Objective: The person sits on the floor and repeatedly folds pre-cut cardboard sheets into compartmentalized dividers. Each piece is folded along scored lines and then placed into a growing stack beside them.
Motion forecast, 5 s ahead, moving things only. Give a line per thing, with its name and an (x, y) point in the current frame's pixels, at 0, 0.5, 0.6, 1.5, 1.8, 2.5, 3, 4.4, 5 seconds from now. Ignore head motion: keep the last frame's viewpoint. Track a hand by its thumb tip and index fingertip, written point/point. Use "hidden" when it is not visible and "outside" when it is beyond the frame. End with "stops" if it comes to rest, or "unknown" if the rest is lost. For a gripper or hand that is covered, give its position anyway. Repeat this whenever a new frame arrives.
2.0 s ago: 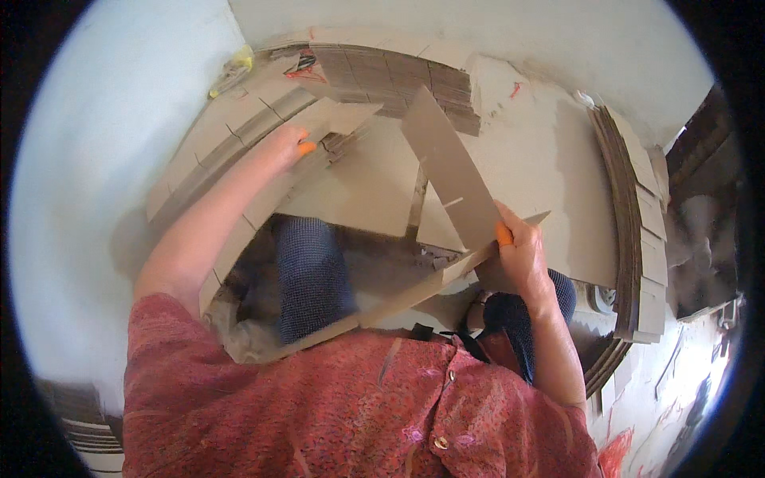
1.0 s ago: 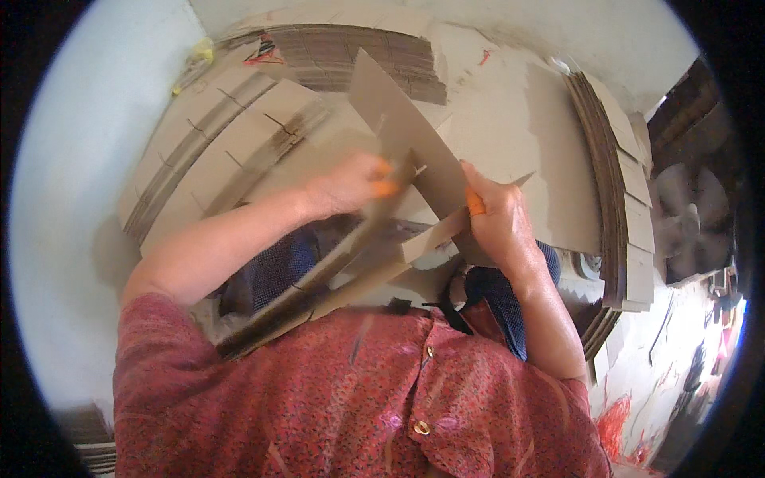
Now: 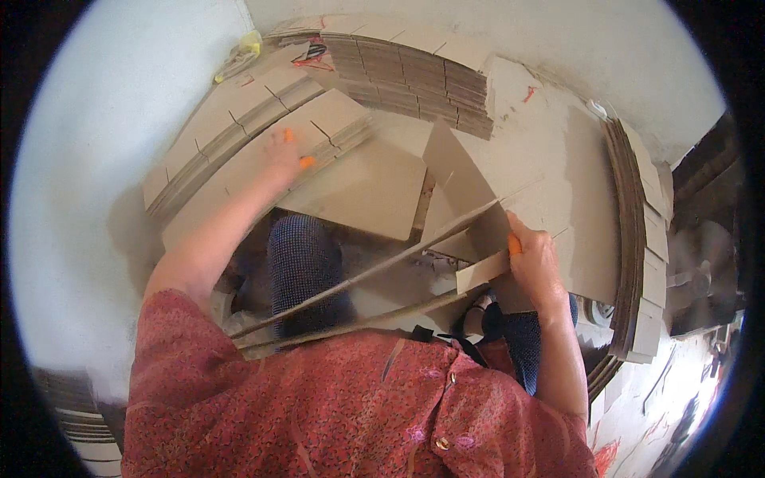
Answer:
cardboard divider grid: (472, 227) (472, 229) (471, 226) (520, 205) (536, 205) (504, 226) (472, 219) (552, 220) (537, 211)
long slotted cardboard strip: (365, 275) (380, 274) (380, 271) (464, 240) (491, 222) hidden hidden hidden hidden
long slotted cardboard strip: (253, 170) (270, 173) (305, 157) (468, 218) (505, 208) hidden hidden hidden hidden
short slotted cardboard strip: hidden hidden hidden (408, 31) (409, 34) (613, 180) (586, 189) (539, 201) (537, 198)
left hand: (309, 156)/(292, 141) (321, 139)/(300, 141) (347, 141)/(327, 141) (455, 74)/(455, 51) (456, 49)/(455, 45) (453, 202)/(456, 193) (397, 187)/(407, 176) (524, 217)/(524, 187) (489, 131)/(483, 112)
right hand: (512, 237)/(509, 213) (517, 254)/(514, 223) (517, 254)/(515, 221) (578, 204)/(576, 190) (585, 188)/(595, 174) (620, 266)/(625, 256) (601, 276)/(603, 268) (554, 276)/(556, 269) (561, 270)/(564, 265)

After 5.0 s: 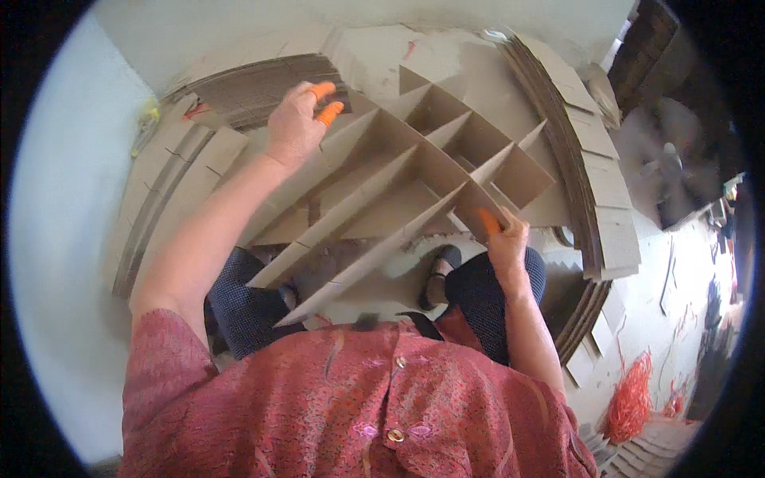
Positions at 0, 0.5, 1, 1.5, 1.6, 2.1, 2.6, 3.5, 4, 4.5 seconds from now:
cardboard divider grid: (424, 161) (421, 143) (414, 140) (414, 140) (414, 140) (414, 140) (424, 146) stops
short slotted cardboard strip: (418, 149) (426, 131) (427, 131) hidden hidden hidden hidden hidden hidden hidden
short slotted cardboard strip: (245, 54) (245, 54) (249, 46) (422, 123) (389, 123) (377, 159) (380, 155) (375, 161) (379, 168) (378, 168)
left hand: (339, 107)/(329, 92) (297, 61)/(295, 44) (278, 33)/(279, 28) (375, 169)/(385, 133) (326, 87)/(310, 56) (323, 101)/(321, 100) (389, 246)/(383, 225) (345, 198)/(341, 192) (350, 198)/(338, 189) (323, 150)/(313, 141)
right hand: (481, 211)/(484, 205) (483, 187)/(487, 180) (502, 190)/(514, 176) (499, 192)/(495, 176) (493, 194)/(492, 189) (447, 225)/(449, 219) (447, 219)/(448, 212) (462, 231)/(440, 189) (465, 232)/(452, 194) (461, 236)/(450, 197)

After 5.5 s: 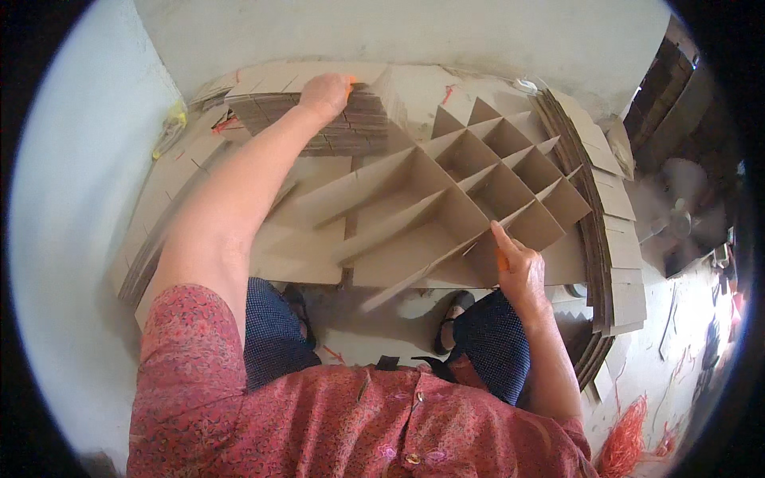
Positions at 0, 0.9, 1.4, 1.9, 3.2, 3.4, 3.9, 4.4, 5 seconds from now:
cardboard divider grid: (466, 191) (462, 186) (462, 186) (462, 186) (457, 210) (464, 208) (441, 215) (449, 203) (448, 203)
short slotted cardboard strip: (301, 76) (415, 181) (387, 204) (392, 218) (401, 218) (408, 213) (398, 226) (404, 219) (406, 222)
left hand: (350, 94)/(349, 84) (356, 161)/(335, 126) (345, 136)/(340, 110) (351, 133)/(347, 110) (390, 289)/(385, 281) (387, 287)/(382, 278) (324, 211)/(303, 189) (363, 253)/(345, 228) (365, 248)/(355, 229)
right hand: (500, 251)/(494, 223) (508, 275)/(507, 256) (464, 298)/(466, 289) (460, 306)/(461, 295) (475, 277)/(476, 268) (470, 281)/(472, 275) (456, 254)/(486, 192) (449, 232)/(431, 192) (447, 235)/(432, 197)

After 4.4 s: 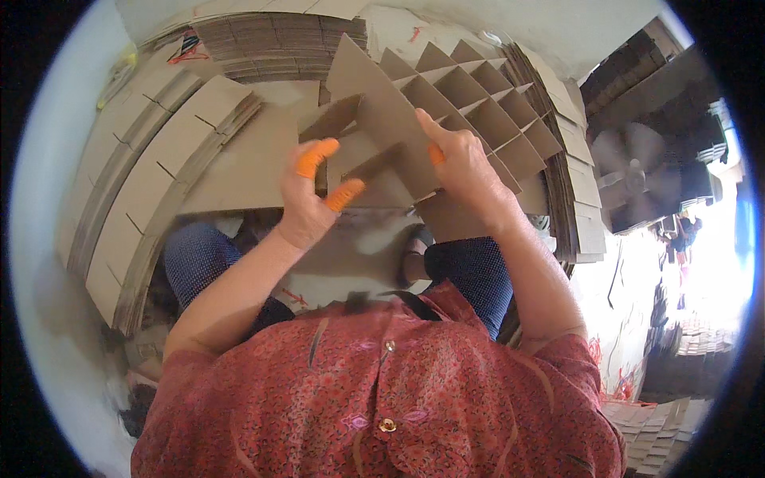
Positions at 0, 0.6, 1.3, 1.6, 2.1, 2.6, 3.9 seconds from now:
cardboard divider grid: (442, 122) (443, 120) (439, 127) (446, 136) (483, 155) (590, 92) (569, 151)
short slotted cardboard strip: (397, 134) (400, 136) (399, 153) (408, 165) hidden hidden hidden
left hand: (350, 170)/(333, 143) (348, 168)/(337, 148) (335, 142)/(329, 140) (340, 154)/(337, 135) (374, 193)/(376, 170) (358, 190)/(352, 163) (348, 184)/(345, 160)
right hand: (438, 151)/(421, 111) (437, 153)/(423, 116) (418, 165)/(415, 133) (492, 171)/(508, 161) (491, 181)/(491, 154) (583, 164)/(586, 140) (511, 448)/outside

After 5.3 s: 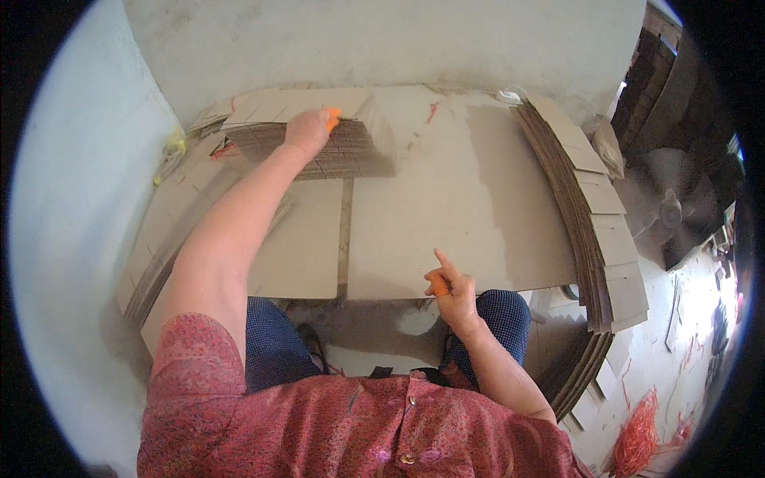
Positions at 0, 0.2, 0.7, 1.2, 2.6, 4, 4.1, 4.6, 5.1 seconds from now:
cardboard divider grid: (296, 105) (295, 109) (393, 213) (375, 224) (362, 254) (390, 268) (390, 271) (385, 272) (421, 239)
long slotted cardboard strip: hidden hidden (204, 264) (207, 262) (318, 353) (333, 371) (335, 372) (333, 372) (375, 323)
long slotted cardboard strip: hidden hidden hidden hidden (199, 264) (326, 321) (329, 324) (333, 318) (371, 294)
long slotted cardboard strip: hidden hidden hidden hidden hidden (209, 253) (216, 262) (285, 304) (351, 284)
left hand: (333, 123)/(332, 110) (340, 120)/(341, 113) (301, 259)/(292, 242) (236, 235)/(226, 235) (244, 246)/(229, 234) (267, 245)/(259, 232) (259, 238)/(254, 230) (327, 225)/(329, 222) (335, 143)/(328, 117)
right hand: (432, 279)/(432, 252) (435, 271)/(433, 252) (445, 277)/(443, 274) (433, 285)/(434, 282) (398, 269)/(405, 239) (423, 274)/(419, 259) (426, 278)/(420, 258) (428, 277)/(419, 255) (480, 217)/(474, 208)

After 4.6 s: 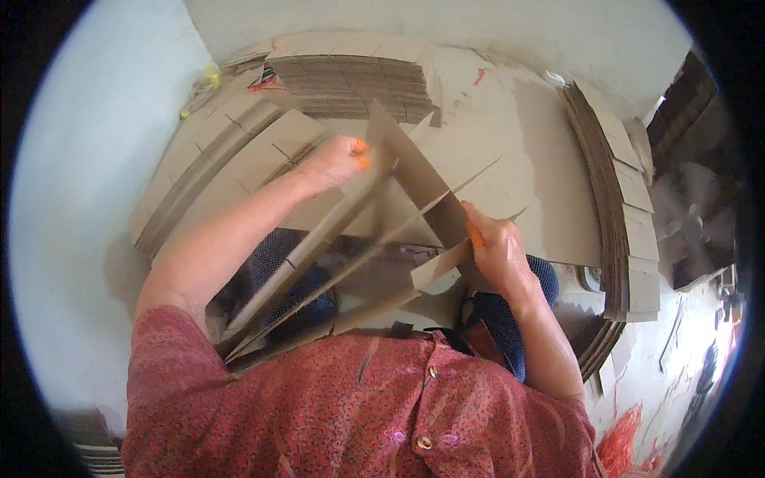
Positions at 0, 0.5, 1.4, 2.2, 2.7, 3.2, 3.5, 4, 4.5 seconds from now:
cardboard divider grid: (430, 215) (463, 192) (444, 230) (436, 210) (435, 210) (494, 189) (514, 185) (519, 191) (510, 196)
long slotted cardboard strip: (371, 311) (412, 266) hidden hidden hidden hidden hidden hidden hidden
long slotted cardboard strip: (359, 263) (401, 242) hidden hidden hidden hidden hidden hidden hidden
long slotted cardboard strip: (317, 239) (386, 227) hidden hidden hidden hidden hidden hidden hidden
short slotted cardboard strip: (347, 45) (347, 45) (485, 129) (517, 150) (517, 153) (500, 175) (492, 167) (493, 171) (491, 182)
left hand: (373, 161)/(374, 160) (389, 84)/(385, 58) (480, 194)/(498, 170) (369, 185)/(374, 175) (365, 175)/(368, 165) (375, 174)/(377, 160) (478, 222)/(479, 200) (495, 210)/(496, 187) (471, 182)/(461, 166)
right hand: (473, 226)/(466, 203) (523, 180)/(518, 170) (543, 185)/(548, 170) (580, 226)/(578, 220) (580, 228)/(578, 221) (555, 241)/(552, 239) (543, 241)/(543, 238) (542, 252)/(542, 246) (536, 257)/(537, 254)

